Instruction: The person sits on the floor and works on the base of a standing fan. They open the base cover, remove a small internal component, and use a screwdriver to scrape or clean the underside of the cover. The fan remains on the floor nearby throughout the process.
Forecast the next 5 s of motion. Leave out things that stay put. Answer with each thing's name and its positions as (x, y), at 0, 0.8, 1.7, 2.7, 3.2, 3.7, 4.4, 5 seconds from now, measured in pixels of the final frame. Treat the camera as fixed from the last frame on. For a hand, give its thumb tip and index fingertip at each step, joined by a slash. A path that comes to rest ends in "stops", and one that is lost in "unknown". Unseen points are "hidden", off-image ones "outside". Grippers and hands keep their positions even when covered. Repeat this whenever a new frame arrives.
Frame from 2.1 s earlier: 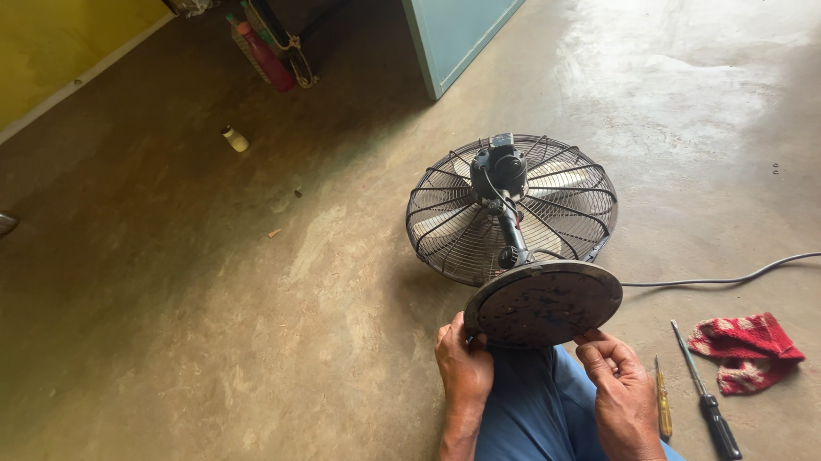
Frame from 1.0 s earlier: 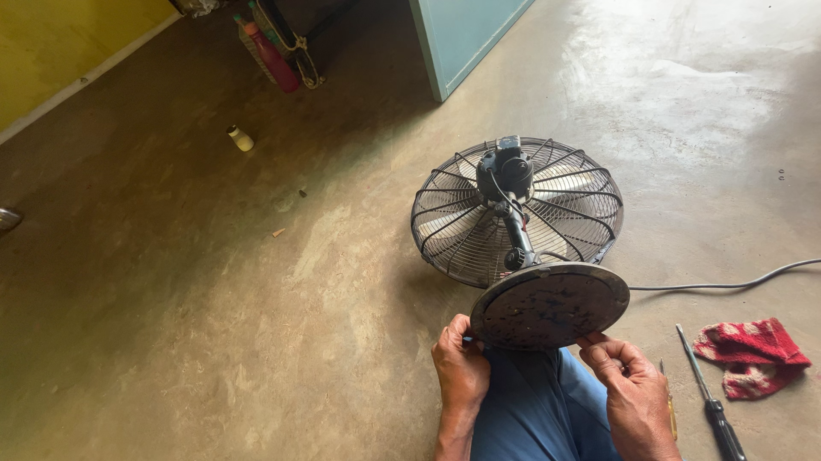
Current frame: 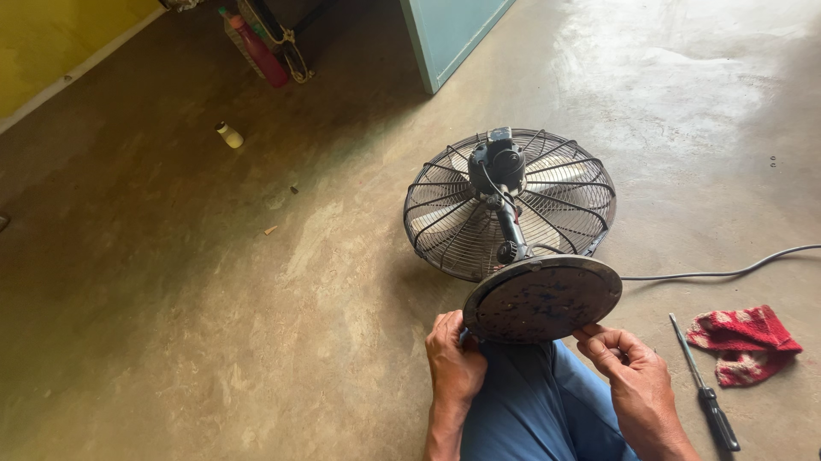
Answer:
left hand: (467, 338)/(476, 322) (481, 332)/(474, 296) (479, 324)/(482, 284) (478, 320)/(479, 296) (472, 325)/(478, 298) (479, 336)/(484, 295) (469, 321)/(465, 293) (478, 323)/(474, 306)

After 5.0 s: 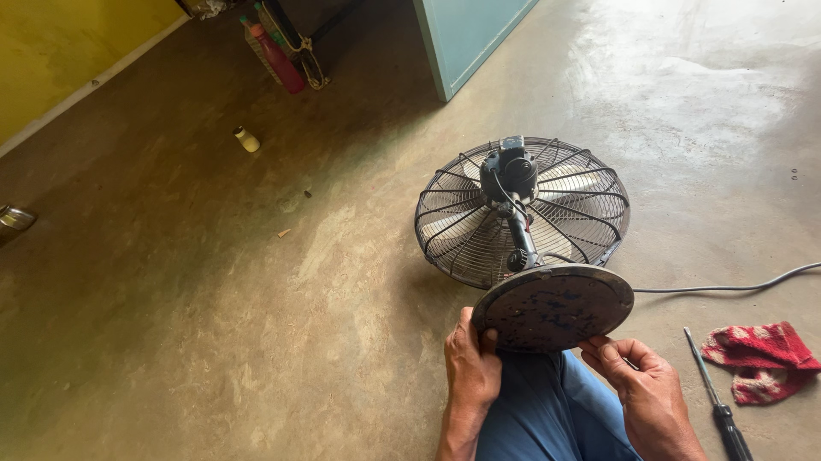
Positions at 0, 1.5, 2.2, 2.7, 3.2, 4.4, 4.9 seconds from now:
black standing fan: (520, 230) (523, 232) (521, 231) (522, 230) (529, 217) (523, 230) (518, 223)
round rusty base cover: (554, 311) (550, 308) (544, 308) (547, 303) (545, 282) (539, 295) (536, 291)
left hand: (488, 327)/(485, 310) (489, 324)/(489, 313) (490, 325)/(489, 312) (490, 323)/(487, 306) (482, 312)/(468, 278) (475, 314)/(462, 287) (471, 318)/(453, 274)
right hand: (610, 346)/(600, 353) (593, 358)/(590, 345) (581, 353)/(570, 345) (597, 329)/(588, 324) (601, 323)/(592, 317) (598, 355)/(593, 344) (596, 345)/(592, 337)

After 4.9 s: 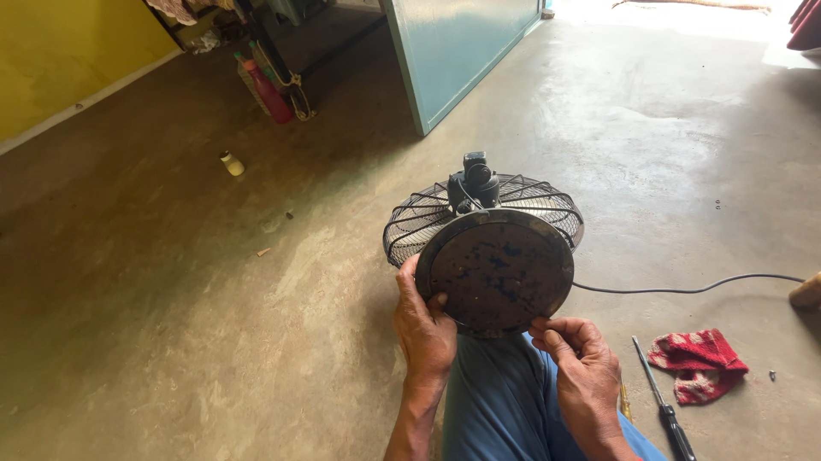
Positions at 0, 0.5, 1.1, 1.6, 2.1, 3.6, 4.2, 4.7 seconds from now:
left hand: (436, 297)/(420, 251) (443, 300)/(412, 261) (461, 317)/(408, 263) (485, 318)/(482, 272) (494, 324)/(513, 268) (469, 323)/(409, 300) (464, 321)/(431, 301) (467, 319)/(432, 299)
right hand: (551, 331)/(547, 323) (552, 331)/(547, 324) (547, 335)/(542, 329) (546, 337)/(540, 330) (548, 341)/(539, 335) (556, 313)/(554, 307) stops

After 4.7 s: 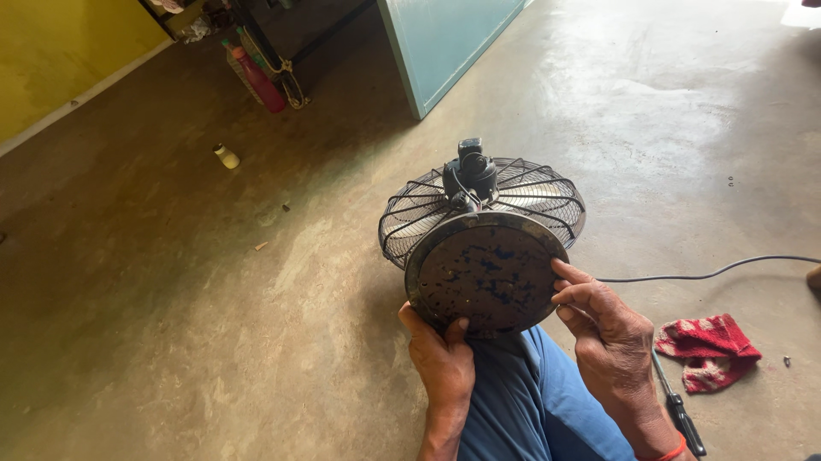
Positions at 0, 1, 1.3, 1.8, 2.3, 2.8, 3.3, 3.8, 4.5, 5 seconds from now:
left hand: (463, 314)/(427, 295) (464, 312)/(427, 296) (463, 315)/(426, 295) (464, 326)/(419, 298) (472, 343)/(432, 311) (456, 333)/(432, 305) (455, 330)/(432, 304) (457, 336)/(431, 302) (467, 334)/(430, 294) (458, 327)/(426, 295)

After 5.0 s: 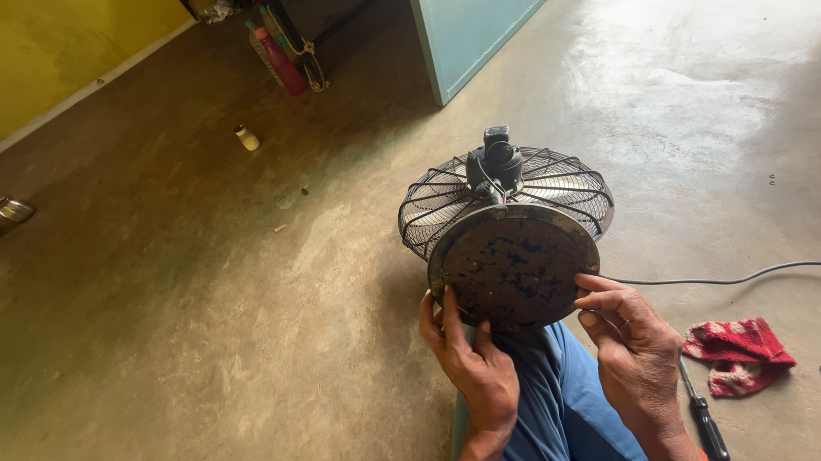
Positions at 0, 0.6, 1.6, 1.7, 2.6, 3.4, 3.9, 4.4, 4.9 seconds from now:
left hand: (481, 319)/(450, 286) (469, 300)/(434, 285) (475, 309)/(466, 305) (474, 311)/(468, 301) (476, 305)/(471, 293) (479, 315)/(465, 295) (470, 308)/(464, 296) stops

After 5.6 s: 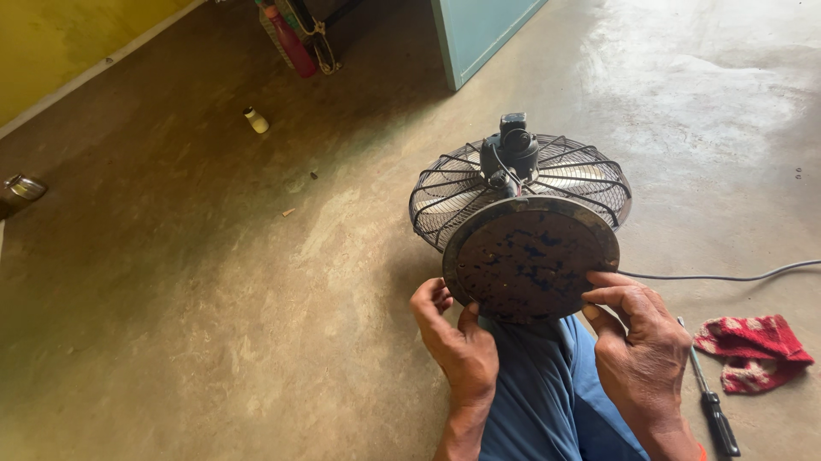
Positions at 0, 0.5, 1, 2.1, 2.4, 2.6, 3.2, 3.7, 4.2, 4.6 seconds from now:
left hand: (473, 302)/(444, 280) (484, 299)/(456, 271) (490, 294)/(480, 275) (478, 308)/(473, 287) (480, 311)/(475, 287) (479, 301)/(474, 287) (475, 294)/(474, 283) (478, 291)/(479, 280) (478, 297)/(475, 282) (477, 301)/(477, 283)
right hand: (592, 308)/(589, 296) (593, 309)/(590, 297) (590, 310)/(589, 298) (589, 310)/(588, 298) (589, 312)/(586, 299) (588, 311)/(585, 298) (597, 301)/(596, 290) (618, 281)/(615, 273) (594, 267)/(594, 252) (611, 268)/(616, 265)

